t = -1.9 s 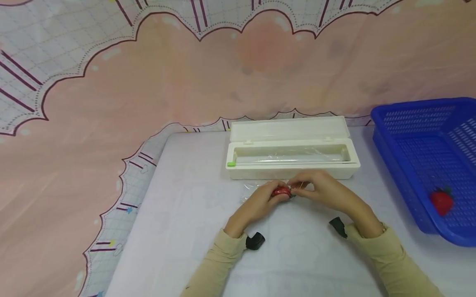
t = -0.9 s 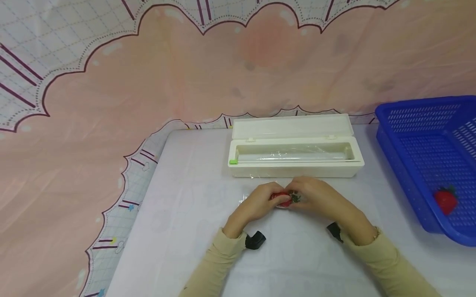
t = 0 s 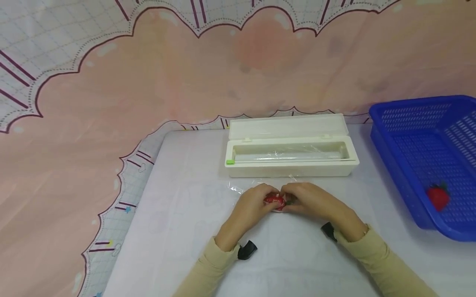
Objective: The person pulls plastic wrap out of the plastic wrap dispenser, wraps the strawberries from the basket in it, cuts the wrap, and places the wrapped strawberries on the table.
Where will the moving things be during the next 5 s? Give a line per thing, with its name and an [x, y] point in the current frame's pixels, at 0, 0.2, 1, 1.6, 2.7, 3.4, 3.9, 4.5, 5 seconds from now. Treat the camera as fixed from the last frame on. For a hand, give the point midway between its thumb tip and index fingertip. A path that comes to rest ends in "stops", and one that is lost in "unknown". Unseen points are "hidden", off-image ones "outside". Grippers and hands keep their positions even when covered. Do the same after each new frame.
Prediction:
red strawberry in clear plastic wrap: [277, 202] [276, 203] [278, 201] [280, 201] [280, 202] [280, 204] [280, 204] [272, 180] [280, 186]
left hand: [275, 200] [271, 202] [271, 203] [272, 200] [274, 200] [273, 202] [272, 202] [261, 182] [271, 187]
right hand: [277, 207] [277, 208] [275, 204] [276, 203] [278, 200] [279, 201] [290, 193] [293, 177] [280, 192]

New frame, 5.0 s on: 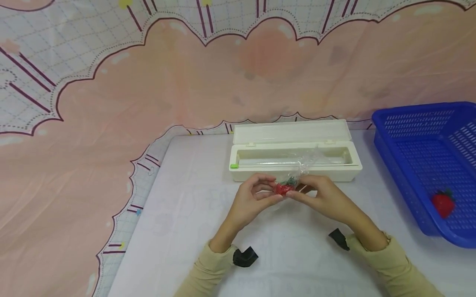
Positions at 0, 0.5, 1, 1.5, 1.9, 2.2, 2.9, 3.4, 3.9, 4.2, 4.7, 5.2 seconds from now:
red strawberry in clear plastic wrap: [283, 189] [285, 196] [286, 198] [295, 205] [297, 202] [295, 199] [291, 197] [289, 195] [286, 193] [283, 191] [279, 189] [275, 187]
left hand: [274, 189] [280, 196] [282, 196] [290, 205] [292, 204] [289, 202] [284, 198] [282, 196] [281, 192] [278, 191] [274, 187] [269, 184]
right hand: [283, 195] [282, 200] [285, 189] [288, 186] [293, 184] [292, 186] [289, 182] [290, 185] [286, 190] [284, 189] [281, 191] [278, 189]

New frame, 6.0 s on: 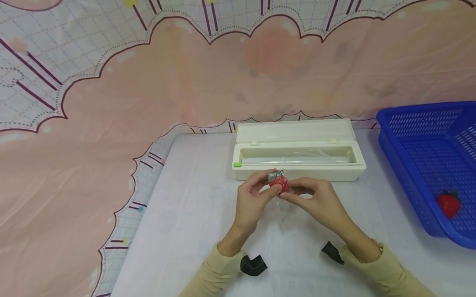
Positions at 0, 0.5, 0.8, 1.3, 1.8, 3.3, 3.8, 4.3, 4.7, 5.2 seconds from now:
red strawberry in clear plastic wrap: [279, 182] [279, 184] [279, 185] [279, 190] [278, 191] [288, 191] [293, 196] [299, 201] [299, 199] [299, 197]
left hand: [274, 179] [269, 179] [272, 178] [271, 188] [274, 192] [279, 189] [285, 194] [293, 198] stops
right hand: [278, 192] [278, 190] [277, 190] [280, 192] [282, 188] [284, 186] [287, 185] [293, 182] stops

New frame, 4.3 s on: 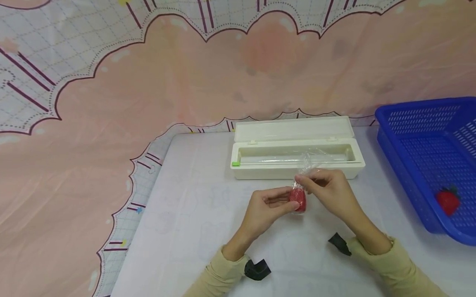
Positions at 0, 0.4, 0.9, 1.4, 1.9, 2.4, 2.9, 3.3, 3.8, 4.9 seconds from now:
red strawberry in clear plastic wrap: [297, 200] [298, 198] [298, 196] [297, 194] [293, 191] [287, 190] [283, 187] stops
left hand: [291, 197] [291, 197] [290, 195] [288, 194] [286, 190] [280, 190] [275, 186] [281, 187] [283, 193] [278, 191]
right hand: [291, 181] [292, 180] [291, 181] [290, 184] [293, 177] [283, 183] [281, 187] stops

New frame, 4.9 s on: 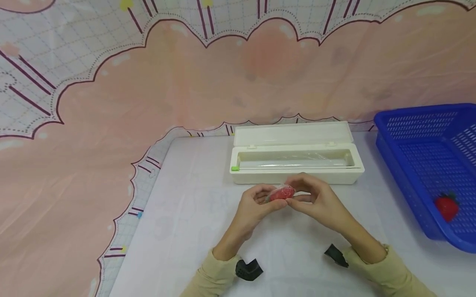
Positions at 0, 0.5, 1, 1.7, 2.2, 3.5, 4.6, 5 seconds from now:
red strawberry in clear plastic wrap: [282, 194] [279, 194] [281, 187] [280, 182] [281, 184] [256, 191] [210, 195] [209, 194]
left hand: [277, 196] [274, 196] [269, 187] [270, 185] [272, 189] [248, 191] [203, 194] [202, 192]
right hand: [280, 193] [278, 193] [282, 191] [279, 188] [279, 187] [284, 190] [322, 186] [326, 184]

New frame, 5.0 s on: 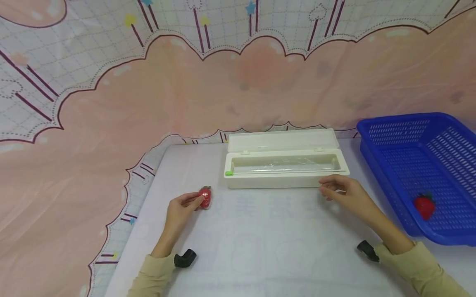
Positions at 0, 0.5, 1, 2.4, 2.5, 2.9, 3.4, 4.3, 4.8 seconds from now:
left hand: [197, 196] [204, 178] [238, 165] [260, 168] [259, 168] [258, 165] [259, 162] [259, 163] [253, 166]
right hand: [314, 186] [315, 178] [310, 165] [279, 163] [278, 163] [274, 164] [275, 165] [295, 166] [298, 161]

